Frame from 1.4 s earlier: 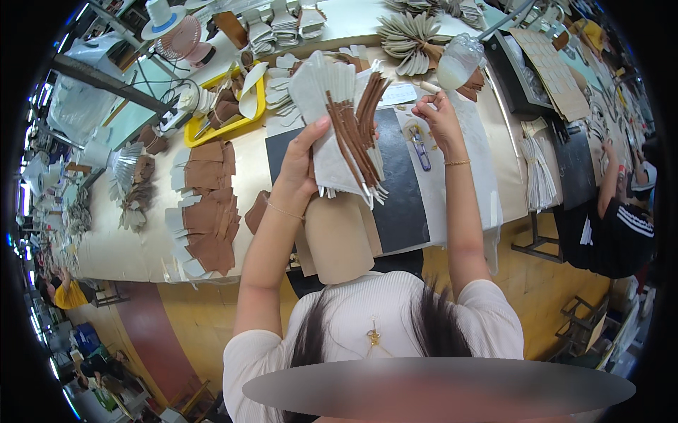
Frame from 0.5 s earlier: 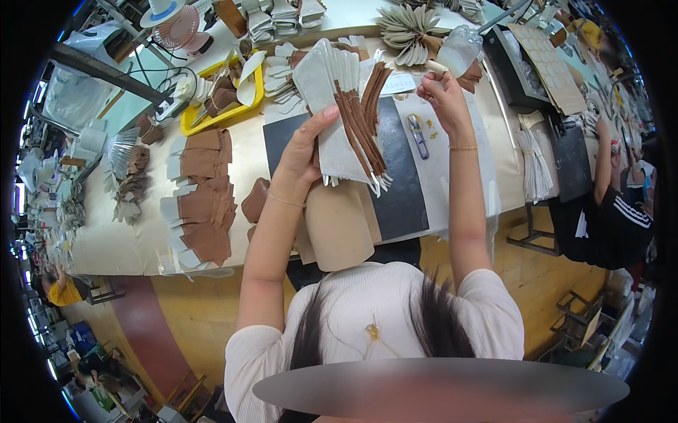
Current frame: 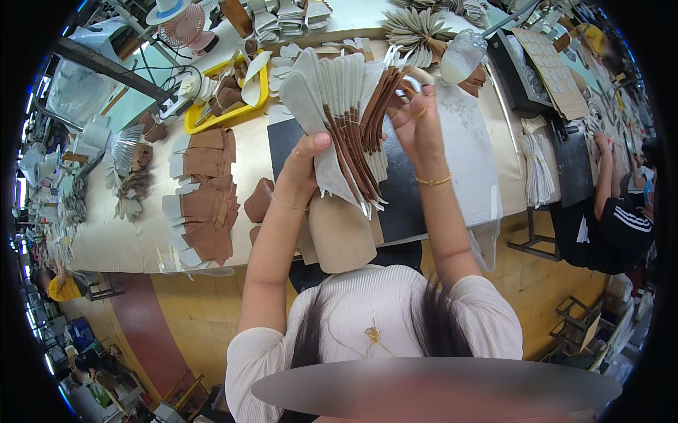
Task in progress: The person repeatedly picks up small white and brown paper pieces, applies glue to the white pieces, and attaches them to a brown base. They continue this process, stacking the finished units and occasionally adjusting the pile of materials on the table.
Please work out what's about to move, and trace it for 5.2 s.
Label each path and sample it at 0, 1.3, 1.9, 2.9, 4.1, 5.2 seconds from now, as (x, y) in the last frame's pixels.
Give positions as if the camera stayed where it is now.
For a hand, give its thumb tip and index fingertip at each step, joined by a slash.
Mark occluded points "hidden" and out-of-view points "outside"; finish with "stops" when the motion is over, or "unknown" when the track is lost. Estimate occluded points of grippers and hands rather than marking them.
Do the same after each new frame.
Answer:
stack of white pieces with brown edges: (341, 122) (361, 71) (373, 89) outside outside outside
yellow rubber band: (415, 104) (395, 62) (330, 97) outside hidden hidden
left hand: (321, 136)/(359, 108) (334, 102)/(340, 58) (341, 123)/(342, 71) (372, 131)/(347, 87) (352, 103)/(342, 88) (178, 171)/(177, 167)
right hand: (414, 94)/(412, 69) (357, 91)/(437, 8) (402, 40)/(370, 28) outside (491, 125)/(497, 117) (329, 146)/(320, 128)

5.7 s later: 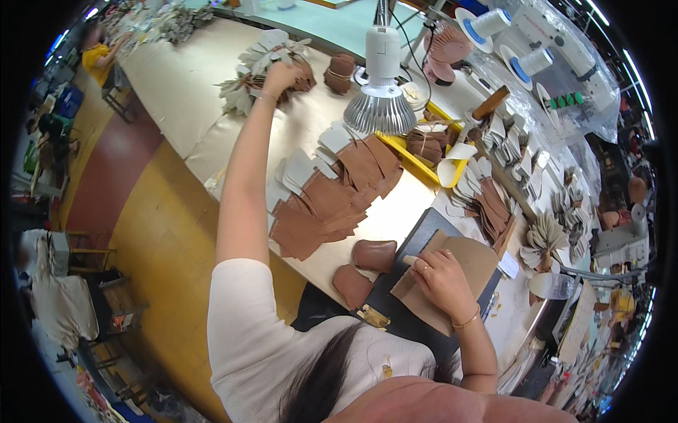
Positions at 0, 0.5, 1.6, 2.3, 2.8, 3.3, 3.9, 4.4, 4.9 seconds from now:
large bundle of brown strips with white tabs: (281, 63) (284, 62) (312, 281) (514, 342) (527, 345) (543, 320) (564, 308) (532, 385) (521, 386)
yellow rubber band: hidden hidden (318, 284) hidden hidden hidden (558, 282) hidden hidden
left hand: (298, 71)/(295, 73) (304, 64)/(269, 67) (276, 312)/(258, 231) (540, 301)/(531, 276) (574, 309)/(540, 288) (552, 275)/(550, 246) (570, 310)/(593, 277) (494, 382)/(527, 373) (501, 356)/(527, 352)
right hand: (415, 272)/(416, 265) (419, 268)/(425, 267) (388, 333)/(383, 324) (463, 346)/(533, 335) (551, 323)/(558, 292) (561, 354)/(598, 287) (581, 300)/(601, 289) (528, 376)/(558, 368) outside/(527, 388)

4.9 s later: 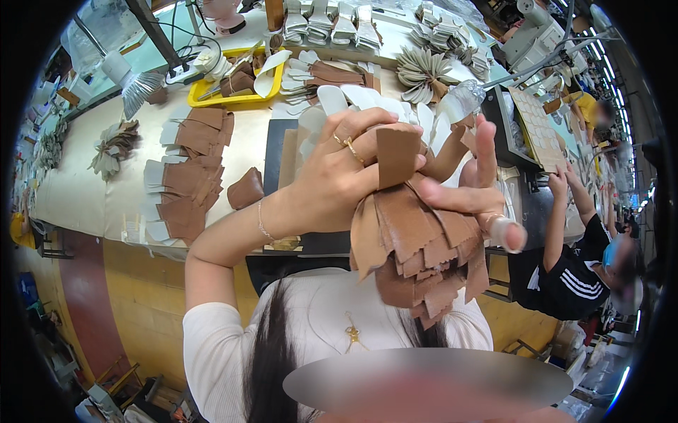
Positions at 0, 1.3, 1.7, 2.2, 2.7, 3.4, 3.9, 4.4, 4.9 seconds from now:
large bundle of brown strips with white tabs: (408, 196) (343, 133) (341, 134) (347, 150) (334, 226) (330, 212) (325, 226) (215, 190) (224, 171)
yellow rubber band: hidden (351, 138) (354, 139) (357, 141) (380, 207) (372, 152) (409, 160) (425, 164) hidden
left hand: (391, 188)/(415, 159) (338, 87)/(348, 85) (343, 70)/(370, 97) (375, 166)/(374, 137) (345, 250)/(355, 218) (336, 235)/(361, 179) (342, 242)/(338, 228) (210, 202)/(211, 167) (233, 181)/(212, 154)
right hand: (490, 261)/(450, 199) (385, 165)/(377, 132) (364, 152)/(351, 134) (377, 143)/(377, 119) (414, 209)/(404, 187) (398, 115)/(405, 98) (421, 62)/(422, 55) (428, 166)/(435, 153) (436, 167)/(445, 162)

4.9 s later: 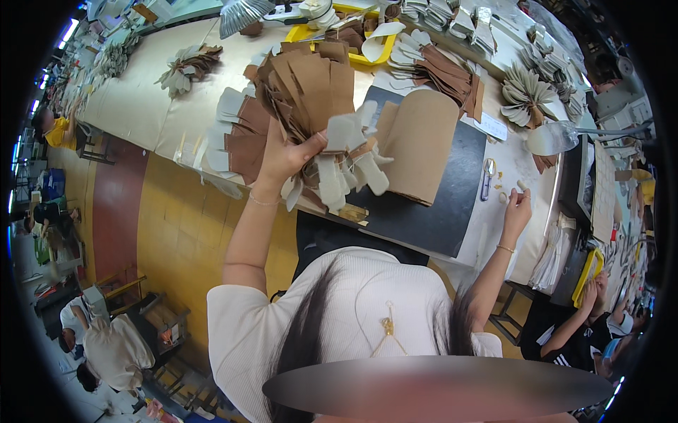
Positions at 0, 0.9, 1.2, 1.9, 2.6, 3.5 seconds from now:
large bundle of brown strips with white tabs: (318, 122) (336, 162) (305, 168) (183, 196) (151, 158) (223, 50)
smaller bundle of brown strips with white tabs: (191, 68) (191, 68) (191, 68) (191, 68) (169, 63) (279, 106)
left hand: (326, 134)/(309, 100) (349, 211)/(348, 131) (310, 201)/(294, 123) (176, 201)/(175, 177) (131, 150)/(132, 148) (242, 56)/(235, 34)
right hand: (510, 190)/(519, 188) (354, 204)/(355, 24) (285, 198)/(252, 34) (202, 84)/(204, 67) (183, 61)/(194, 53) (295, 114)/(311, 93)

